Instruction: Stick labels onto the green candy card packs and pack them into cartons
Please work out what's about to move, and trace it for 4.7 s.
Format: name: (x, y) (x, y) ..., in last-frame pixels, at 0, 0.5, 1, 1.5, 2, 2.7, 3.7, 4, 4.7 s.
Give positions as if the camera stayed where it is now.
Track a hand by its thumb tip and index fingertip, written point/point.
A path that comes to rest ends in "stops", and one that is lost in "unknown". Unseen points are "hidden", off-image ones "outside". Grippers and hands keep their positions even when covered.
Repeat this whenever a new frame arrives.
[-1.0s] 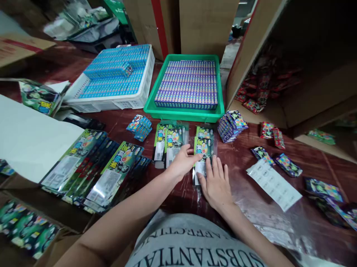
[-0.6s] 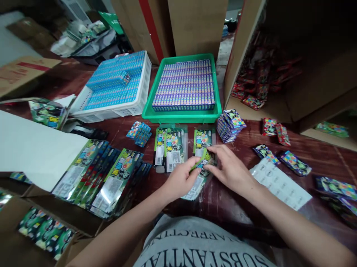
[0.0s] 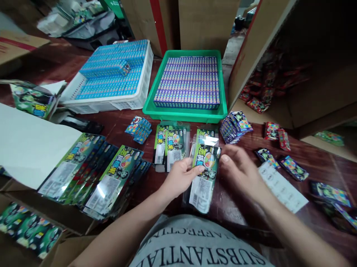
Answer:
green candy card pack: (204, 174) (210, 172) (212, 188) (218, 190) (213, 187) (215, 185) (215, 185) (215, 185) (235, 190)
small purple candy box: hidden hidden hidden hidden (242, 126) (249, 151) (257, 206) (266, 219) (301, 246)
small blue candy box: hidden hidden hidden hidden hidden (140, 127) (189, 135) (252, 209) (285, 222)
left hand: (206, 168)/(207, 165) (202, 164)/(203, 153) (199, 159)/(202, 155) (215, 159)/(213, 161) (208, 161)/(208, 162) (127, 132)/(146, 118) (191, 148)/(194, 126) (245, 216)/(274, 197) (228, 194)/(254, 190)
right hand: (223, 158)/(219, 152) (218, 160)/(223, 145) (223, 165)/(223, 162) (228, 159)/(226, 161) (243, 147)/(238, 124) (249, 164)/(247, 134) (252, 223)/(268, 183) (255, 229)/(278, 196) (276, 237)/(317, 224)

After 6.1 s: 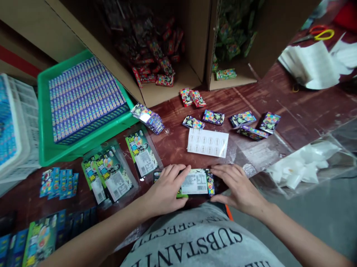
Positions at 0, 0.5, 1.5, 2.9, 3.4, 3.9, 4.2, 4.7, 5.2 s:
green candy card pack: (183, 182) (175, 183) (175, 183) (175, 183) (182, 189) (177, 187) (182, 187) (177, 185) (180, 183)
small red candy box: (197, 98) (196, 96) (218, 169) (223, 169) (222, 191) (210, 182) (217, 175) (205, 180) hidden
small green candy box: hidden hidden (244, 160) (243, 172) (242, 196) (224, 185) (232, 185) (219, 183) (214, 178)
left hand: (183, 196)/(192, 168) (194, 114)/(198, 102) (223, 190)/(224, 153) (229, 190)/(227, 176) (196, 205)/(198, 174) (191, 202)/(195, 172) (196, 201)/(197, 169) (192, 198)/(194, 169) (194, 194)/(193, 165)
right hand: (214, 200)/(211, 173) (225, 114)/(224, 101) (238, 170)/(249, 151) (239, 195)/(235, 154) (234, 211)/(221, 183) (217, 198)/(205, 174) (223, 193)/(218, 167) (223, 208)/(218, 165) (221, 192)/(213, 169)

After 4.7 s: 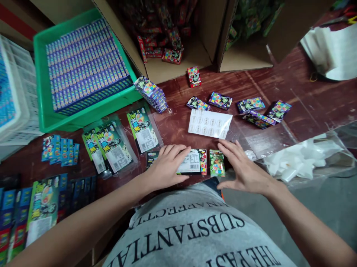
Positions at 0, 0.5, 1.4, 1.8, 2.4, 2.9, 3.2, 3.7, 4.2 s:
green candy card pack: (175, 162) (179, 159) (197, 163) (183, 163) (176, 161) (178, 161) (188, 160) stops
small green candy box: (217, 163) (213, 157) hidden hidden hidden hidden hidden hidden hidden
left hand: (189, 176)/(193, 149) (191, 172)/(193, 144) (194, 144)/(177, 122) (181, 142)/(176, 138) (166, 138)/(167, 137) (174, 138)/(174, 136) (196, 134)/(196, 133) stops
right hand: (218, 186)/(219, 145) (219, 172)/(213, 148) (208, 143)/(205, 134) (200, 146)/(201, 137) (180, 139)/(181, 136) (189, 132)/(187, 132) (195, 109)/(192, 106) (197, 113)/(197, 116) (196, 106)/(190, 83)

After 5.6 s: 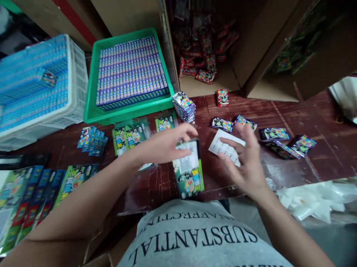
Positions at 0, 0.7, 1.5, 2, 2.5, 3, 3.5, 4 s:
green candy card pack: (188, 168) (196, 179) (183, 190) (52, 214) hidden hidden hidden hidden
stack of green candy card packs: (78, 184) (78, 184) (78, 184) (78, 184) (77, 242) (146, 215) (144, 208) (145, 200)
left hand: (190, 153)/(196, 137) (195, 166)/(196, 151) (181, 181)/(184, 158) outside outside/(74, 248) (100, 218)/(134, 216) (134, 250)/(88, 214) (145, 226)/(105, 196)
right hand: (223, 158)/(246, 127) (221, 145)/(232, 115) (195, 166)/(183, 141) (53, 171)/(52, 170) (71, 198)/(86, 189) (135, 213)/(136, 194) (135, 199)/(138, 189) (151, 213)/(137, 183)

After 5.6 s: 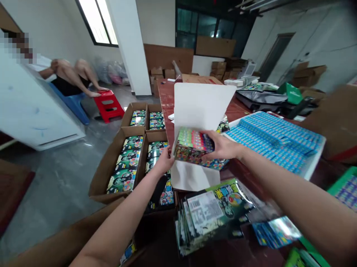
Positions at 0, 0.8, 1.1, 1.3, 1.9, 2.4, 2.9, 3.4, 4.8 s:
stack of green candy card packs: (196, 147) (194, 154) (197, 154) stops
stack of green candy card packs: (215, 215) (215, 215) (215, 215) (212, 213) outside outside outside outside (251, 241)
right hand: (204, 159)/(201, 132) (199, 168)/(195, 139) (239, 240)/(212, 178) (229, 234)/(205, 181) outside outside outside outside outside/(272, 215)

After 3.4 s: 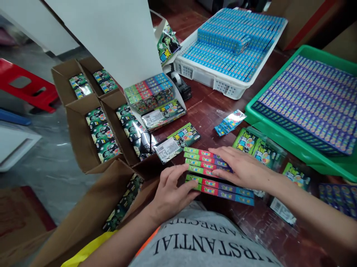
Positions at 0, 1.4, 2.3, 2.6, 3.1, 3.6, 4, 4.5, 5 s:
stack of green candy card packs: (150, 93) (149, 93) (169, 130) (170, 136) (171, 153) (167, 131) (171, 138) (173, 153) (171, 153)
stack of green candy card packs: (218, 175) (199, 134) (162, 69) (145, 95) (152, 111) (189, 72) (172, 71) (153, 115) (151, 119)
left hand: (194, 191)/(196, 184) (153, 105)/(155, 92) (169, 143)/(171, 121) (169, 148)/(168, 122) (171, 164)/(170, 132) (167, 145)/(171, 115) (168, 155)/(170, 124) (174, 162)/(171, 138) (180, 177)/(172, 147)
right hand: (214, 172)/(209, 152) (210, 148)/(207, 107) (173, 107)/(190, 21) (162, 112)/(147, 64) (164, 127)/(147, 88) (197, 112)/(211, 18) (185, 112)/(191, 21) (163, 130)/(145, 96) (163, 131)/(142, 104)

